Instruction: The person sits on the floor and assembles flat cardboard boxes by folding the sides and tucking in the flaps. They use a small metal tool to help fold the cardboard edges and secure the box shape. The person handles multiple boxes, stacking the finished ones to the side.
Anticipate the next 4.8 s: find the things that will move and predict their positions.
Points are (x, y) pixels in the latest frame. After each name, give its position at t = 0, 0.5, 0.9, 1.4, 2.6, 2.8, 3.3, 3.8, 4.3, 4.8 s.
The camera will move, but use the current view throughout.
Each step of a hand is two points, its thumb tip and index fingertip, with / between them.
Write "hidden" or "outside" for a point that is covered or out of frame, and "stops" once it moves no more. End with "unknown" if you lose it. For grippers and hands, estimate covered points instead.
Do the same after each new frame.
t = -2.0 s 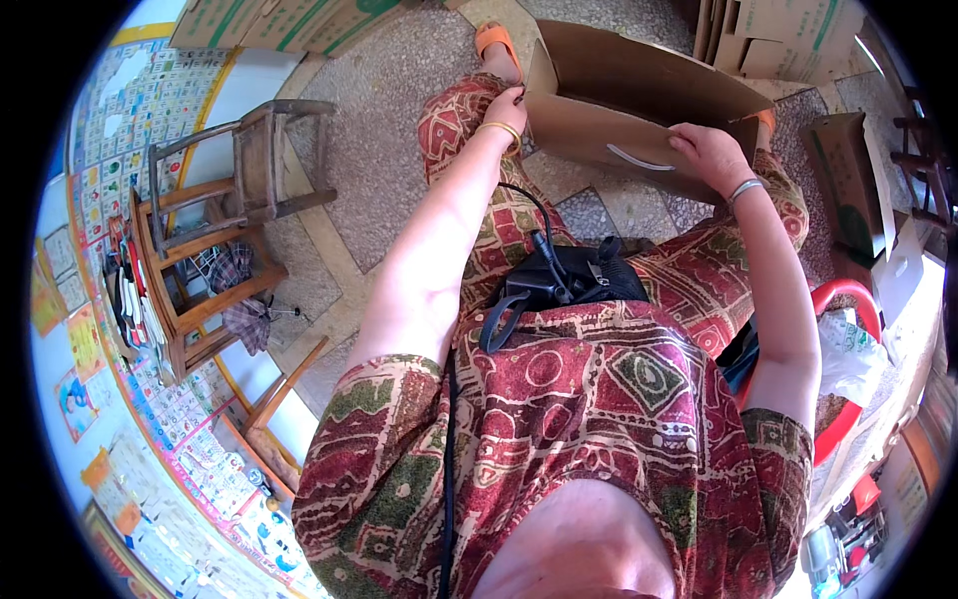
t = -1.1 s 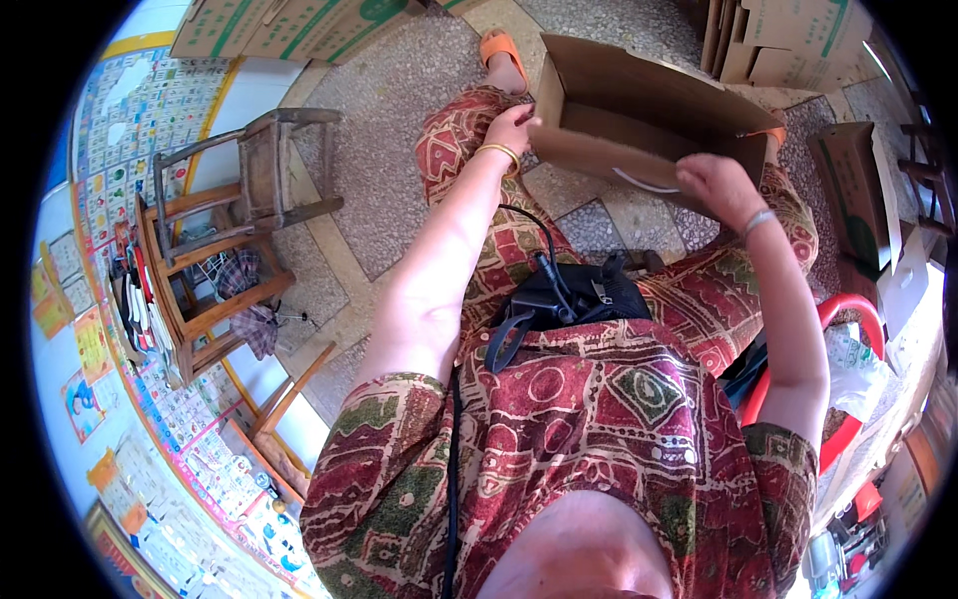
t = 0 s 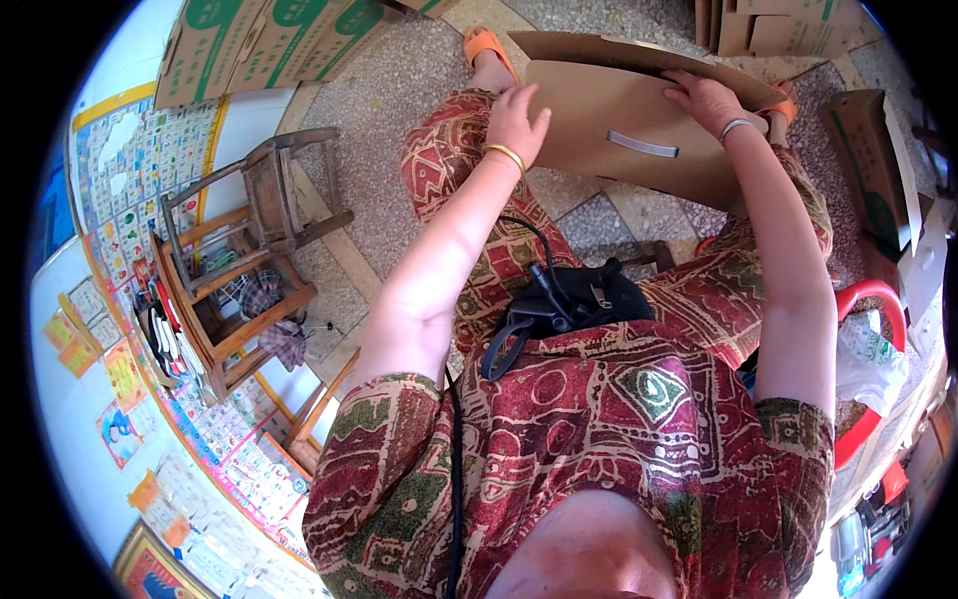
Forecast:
left hand: (545, 108)/(537, 88) (613, 115)/(603, 101) (627, 138)/(614, 124) (630, 176)/(617, 170) (617, 202)/(612, 194) (622, 197)/(615, 189) (617, 135)/(601, 126) (619, 115)/(605, 113) (622, 119)/(622, 115) (595, 128)/(592, 110)
right hand: (668, 89)/(667, 75) (731, 114)/(727, 104) (763, 134)/(759, 128) (761, 118)/(759, 121) (688, 166)/(685, 147) (694, 167)/(698, 148) (695, 140)/(690, 134) (668, 124)/(677, 127) (666, 149)/(668, 121) (658, 150)/(667, 143)

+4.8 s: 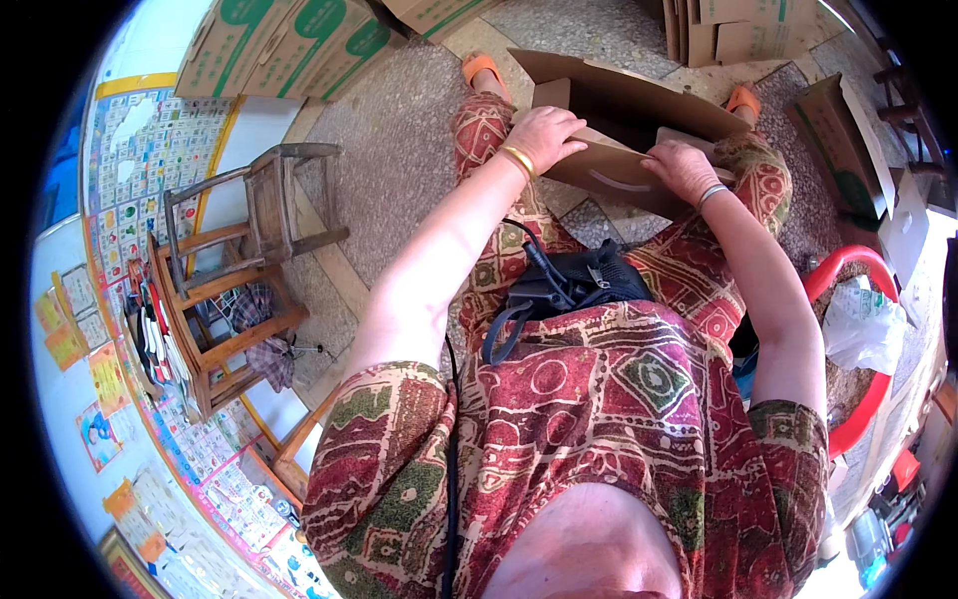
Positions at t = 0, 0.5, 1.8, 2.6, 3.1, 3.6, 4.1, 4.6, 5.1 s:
brown cardboard box with green print and white handle: (629, 135) (630, 143) (633, 189) (638, 186) (632, 167) (644, 165) (645, 139) (646, 145) (648, 148)
left hand: (585, 143)/(581, 127) (592, 135)/(578, 133) (593, 157)/(579, 152) (585, 159)/(581, 134) (564, 208)/(556, 154) (578, 205)/(570, 153) (581, 160)/(568, 116) unknown
right hand: (645, 163)/(653, 157) (647, 160)/(657, 157) (652, 182)/(660, 165) (618, 256)/(613, 203) (620, 239)/(611, 186) (633, 239)/(624, 187) (640, 201)/(639, 170) (631, 198)/(632, 184) (635, 205)/(628, 200)

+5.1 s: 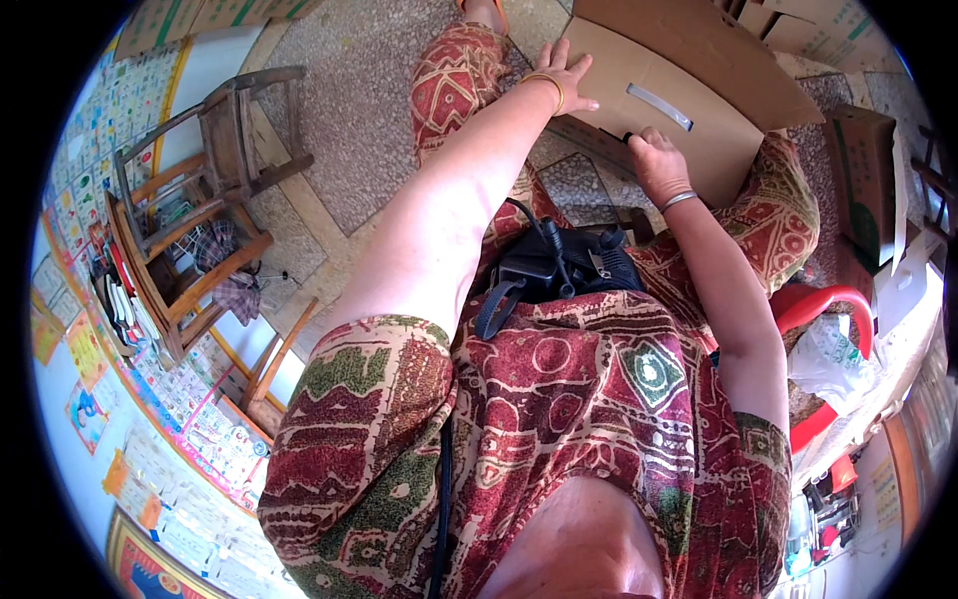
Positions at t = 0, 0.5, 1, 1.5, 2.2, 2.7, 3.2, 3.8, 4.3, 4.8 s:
brown cardboard box with green print and white handle: (665, 99) (655, 101) (644, 114) (625, 129) (612, 132) (651, 149) (665, 150) (675, 159) (688, 159) (687, 169)
left hand: (593, 106)/(586, 56) (580, 116)/(576, 66) (575, 121)/(572, 71) (556, 130)/(560, 86) (576, 102)/(547, 75) (609, 125)/(602, 95) (630, 93)/(635, 123) (641, 131)/(641, 119) (647, 120)/(647, 127) (658, 149)/(646, 135)
right hand: (640, 153)/(634, 147) (628, 164)/(625, 159) (713, 101)/(717, 99) (649, 182)/(648, 180) (598, 168)/(609, 158) (589, 151)/(605, 148) (614, 144)/(626, 146) (619, 154)/(633, 157) (645, 150)/(653, 154) (632, 159)/(644, 158)

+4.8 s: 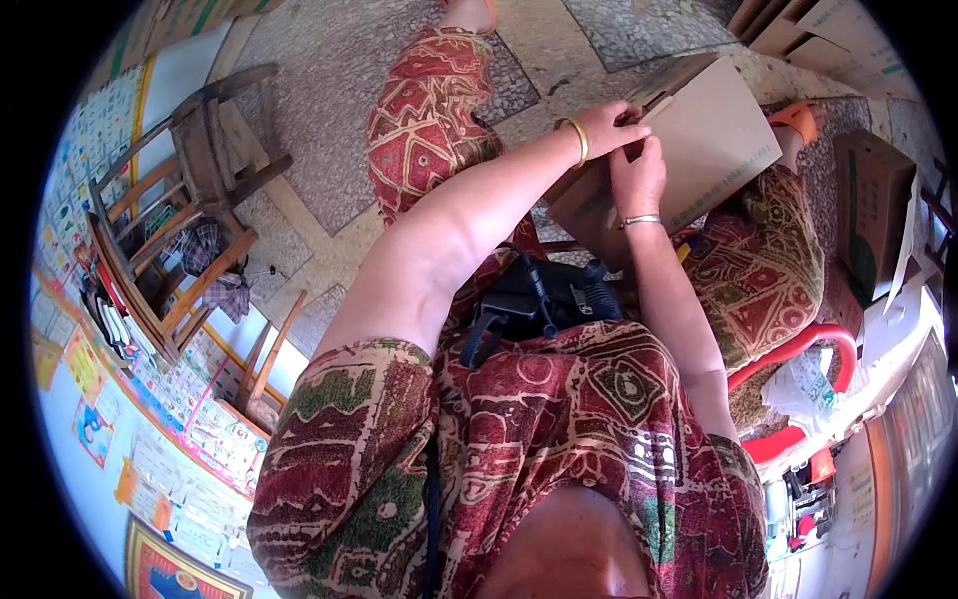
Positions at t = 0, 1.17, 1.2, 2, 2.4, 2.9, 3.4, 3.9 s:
brown cardboard box with green print and white handle: (677, 153) (696, 160) (696, 160) (695, 169) (692, 166) (691, 163) (619, 101) outside
left hand: (646, 131)/(633, 114) (655, 148)/(663, 126) (656, 149)/(665, 125) (646, 173)/(641, 154) (654, 149)/(631, 158) (643, 153)/(625, 166) (618, 109)/(611, 134) (684, 14)/(715, 67)
right hand: (617, 142)/(630, 139) (645, 171)/(698, 152) (650, 173)/(698, 153) (651, 171)/(660, 177) (643, 170)/(655, 170) (636, 170)/(645, 168) (632, 128)/(638, 116) (785, 35)/(788, 18)

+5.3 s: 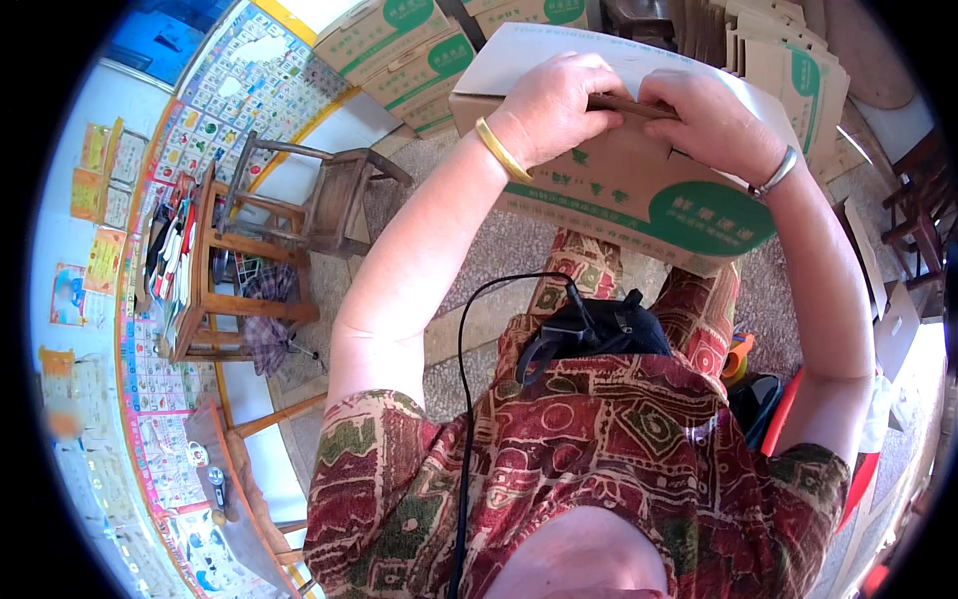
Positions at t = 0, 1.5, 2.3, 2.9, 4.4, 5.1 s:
brown cardboard box with green print and white handle: (626, 147) (649, 176) (652, 173) (663, 174) (649, 162) (639, 164)
left hand: (613, 118)/(623, 97) (623, 168)/(647, 161) (625, 198)/(644, 190) (665, 210)/(668, 194) (667, 199)/(660, 185) (678, 219)/(659, 203)
right hand: (657, 124)/(655, 107) (709, 200)/(705, 183) (700, 240)/(684, 218) (699, 252)/(683, 229) (708, 230)/(697, 205) (713, 245)/(696, 230)

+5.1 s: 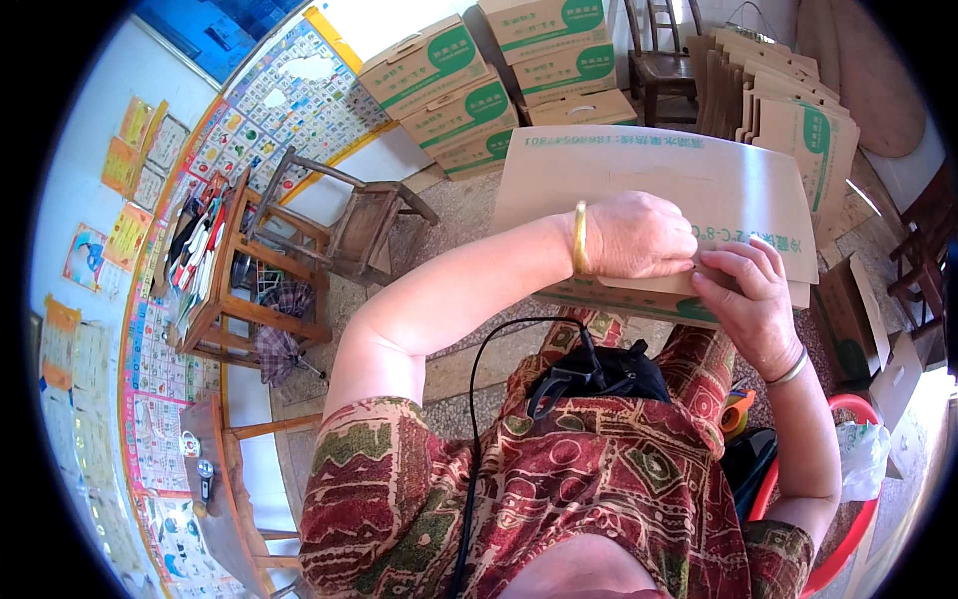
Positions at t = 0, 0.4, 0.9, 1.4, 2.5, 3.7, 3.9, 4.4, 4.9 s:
brown cardboard box with green print and white handle: (653, 217) (655, 214) (646, 221) (656, 221) (659, 226) (668, 230) (670, 233) (666, 237) (661, 237)
left hand: (685, 269)/(669, 254) (692, 278)/(676, 253) (699, 310)/(682, 299) (719, 276)/(703, 265) (676, 288)/(662, 273) (673, 256)/(669, 250) (674, 248)/(675, 237) (651, 270)/(648, 244) (658, 289)/(668, 201)
right hand: (717, 295)/(702, 280) (718, 298)/(716, 280) (721, 333)/(725, 320) (726, 297)/(721, 285) (717, 323)/(714, 301) (710, 259)/(715, 256) (717, 253)/(721, 251) (693, 279)/(698, 270) (676, 274)/(684, 265)

